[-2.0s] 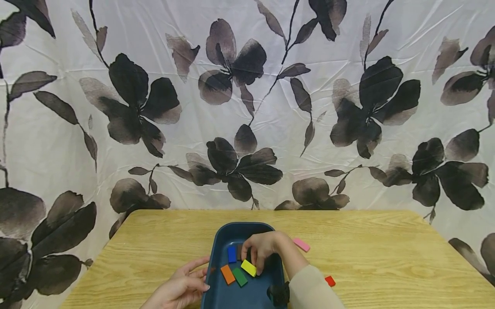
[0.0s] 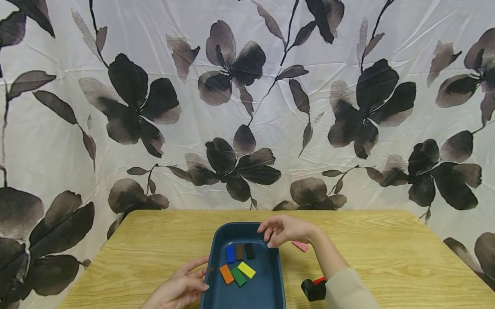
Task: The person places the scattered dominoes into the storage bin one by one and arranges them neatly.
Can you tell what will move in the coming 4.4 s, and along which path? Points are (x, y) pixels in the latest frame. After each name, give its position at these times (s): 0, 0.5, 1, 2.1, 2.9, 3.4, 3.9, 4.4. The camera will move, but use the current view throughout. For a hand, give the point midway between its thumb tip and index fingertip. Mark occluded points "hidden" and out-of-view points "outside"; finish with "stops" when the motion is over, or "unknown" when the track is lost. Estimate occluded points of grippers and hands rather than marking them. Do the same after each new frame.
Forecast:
pink domino: (300, 245) (300, 245) (300, 245) (300, 245) (303, 245) (295, 241) (288, 238) (277, 241)
right hand: (258, 238) (274, 236) (291, 241) (293, 245) (296, 247) (288, 242) (281, 240) (270, 242)

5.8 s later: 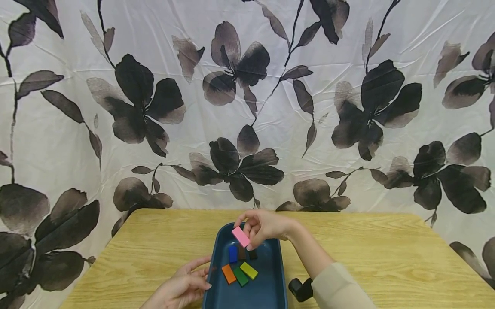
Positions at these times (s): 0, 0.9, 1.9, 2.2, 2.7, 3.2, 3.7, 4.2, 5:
pink domino: (241, 236) (228, 246) (229, 273) (228, 282) (228, 288) (228, 294) stops
right hand: (236, 237) (224, 246) (224, 272) (225, 279) (224, 285) (224, 289) (224, 286) (225, 267) (260, 242)

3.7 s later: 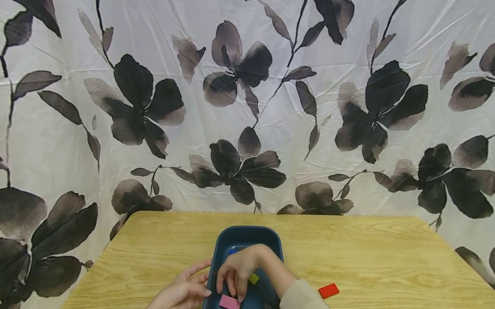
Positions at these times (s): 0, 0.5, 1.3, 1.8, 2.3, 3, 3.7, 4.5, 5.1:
right hand: (225, 292) (226, 272) (262, 248) (276, 246) (293, 248) (314, 254) (322, 276) (317, 290) (318, 289)

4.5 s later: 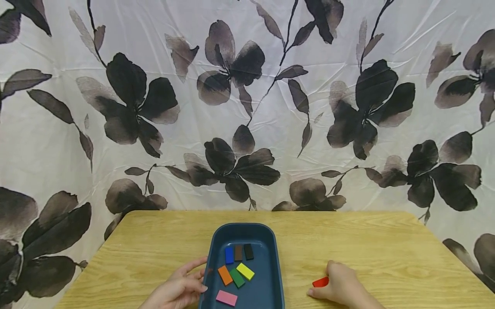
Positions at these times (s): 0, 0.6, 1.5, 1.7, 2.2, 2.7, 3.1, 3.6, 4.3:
red domino: (321, 282) (322, 282) (322, 270) (320, 266) (314, 257) (306, 253) (301, 252) (292, 249) (284, 249)
right hand: (311, 284) (312, 283) (314, 272) (309, 268) (303, 258) (297, 255) (292, 253) (284, 252) (275, 251)

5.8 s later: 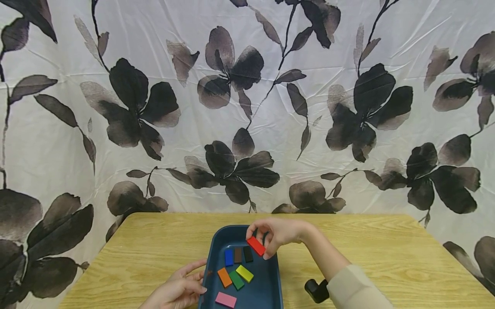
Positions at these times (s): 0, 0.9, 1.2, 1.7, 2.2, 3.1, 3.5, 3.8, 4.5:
red domino: (256, 245) (242, 250) (237, 253) (233, 257) (226, 267) (221, 291) (222, 298) (222, 303) hidden
right hand: (250, 247) (236, 251) (233, 254) (228, 258) (221, 268) (217, 289) (218, 295) (218, 300) (219, 303)

